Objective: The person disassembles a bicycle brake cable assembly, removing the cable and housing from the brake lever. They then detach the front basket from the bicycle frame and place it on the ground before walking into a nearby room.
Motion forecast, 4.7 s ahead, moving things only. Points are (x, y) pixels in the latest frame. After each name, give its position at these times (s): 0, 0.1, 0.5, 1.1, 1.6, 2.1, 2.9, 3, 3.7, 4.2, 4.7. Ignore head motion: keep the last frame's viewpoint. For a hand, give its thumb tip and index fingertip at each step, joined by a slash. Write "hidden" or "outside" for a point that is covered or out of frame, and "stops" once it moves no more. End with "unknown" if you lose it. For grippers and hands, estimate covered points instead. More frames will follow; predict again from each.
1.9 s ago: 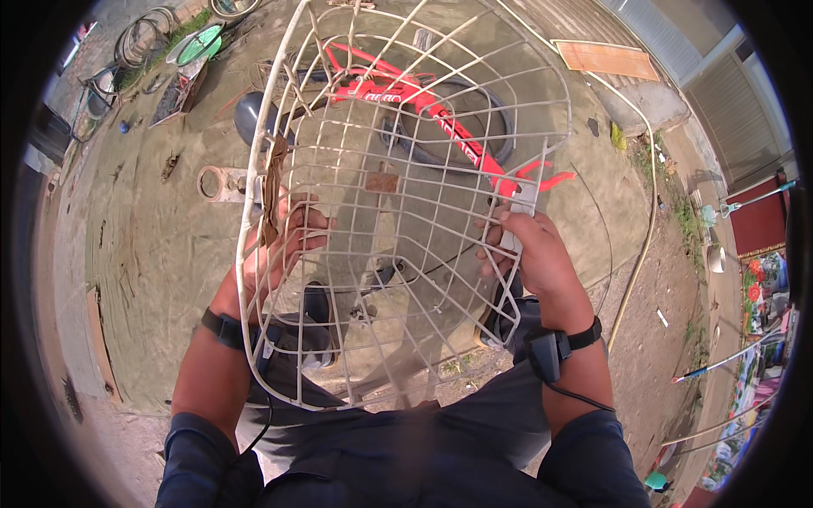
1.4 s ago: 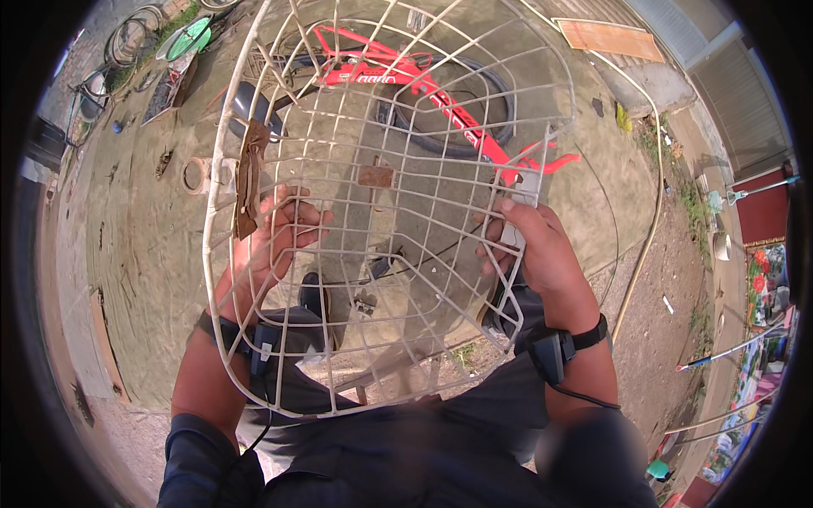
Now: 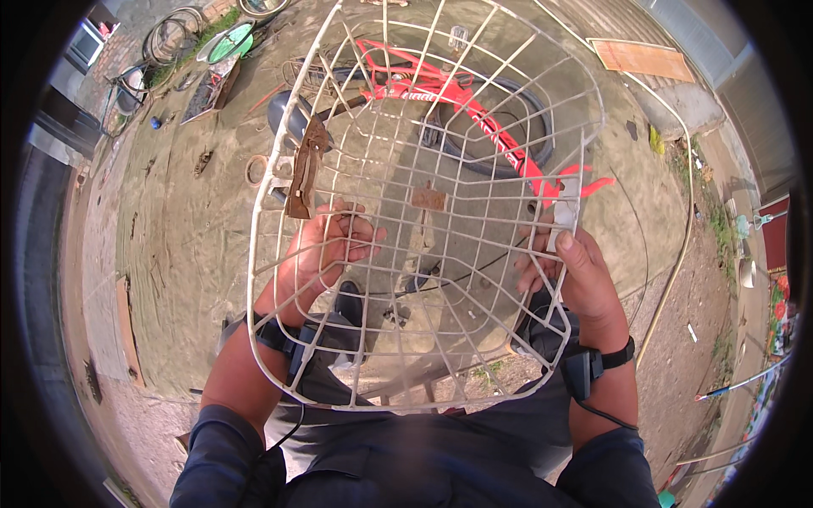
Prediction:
white wire bicycle basket: (426, 210) (426, 208) (430, 194) (450, 207) (445, 193) (713, 256) (576, 441) (577, 440) (568, 449) (568, 449) hidden
left hand: (334, 201)/(363, 210) (334, 201)/(362, 210) (334, 200)/(356, 207) (333, 197)/(345, 197) (314, 194)/(331, 194) (314, 161)/(338, 154) (377, 195)/(382, 192) (383, 193)/(386, 191) (468, 105)/(469, 110) (606, 127)/(594, 137) (648, 107)/(633, 117)
right hand: (568, 235)/(529, 227) (565, 234)/(527, 228) (543, 238)/(520, 229) (518, 241)/(508, 227) (520, 226)/(505, 221) (746, 319)/(737, 304) (543, 462)/(540, 461) (547, 465)/(540, 462) (643, 405)/(646, 412) (668, 467)/(654, 473) (776, 256)/(768, 262)

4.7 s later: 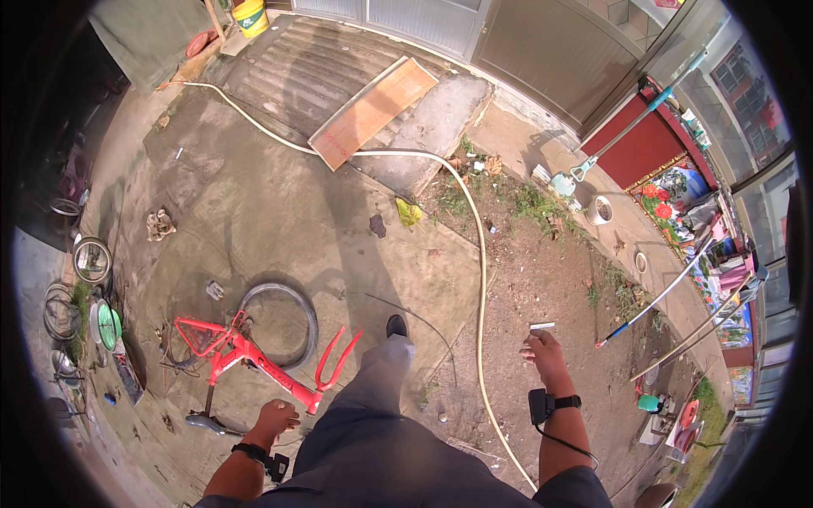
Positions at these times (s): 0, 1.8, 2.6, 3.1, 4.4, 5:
aluminium-framed glass door: (328, 8) (328, 8) outside outside outside hidden
left hand: (293, 404)/(293, 407) outside outside (227, 1)/(223, 13) outside outside
right hand: (532, 341)/(530, 337) outside/(375, 6) outside outside outside outside

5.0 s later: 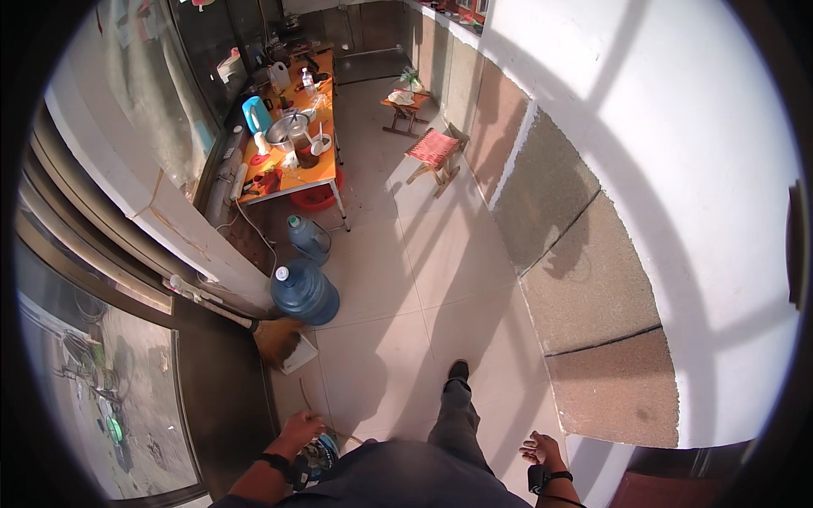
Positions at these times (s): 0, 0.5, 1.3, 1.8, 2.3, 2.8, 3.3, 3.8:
left hand: (320, 420)/(320, 420) (348, 310)/(350, 319) (349, 127)/(349, 135) (331, 97)/(331, 102) (323, 71)/(326, 76) (299, 68)/(297, 73) (300, 72)/(301, 76) (301, 64)/(302, 68)
right hand: (533, 432)/(528, 437) (506, 234)/(507, 243) (453, 121)/(453, 125) (416, 92)/(417, 98) (385, 68)/(386, 73) (391, 57)/(393, 61) (386, 58)/(389, 62) (373, 50)/(375, 55)

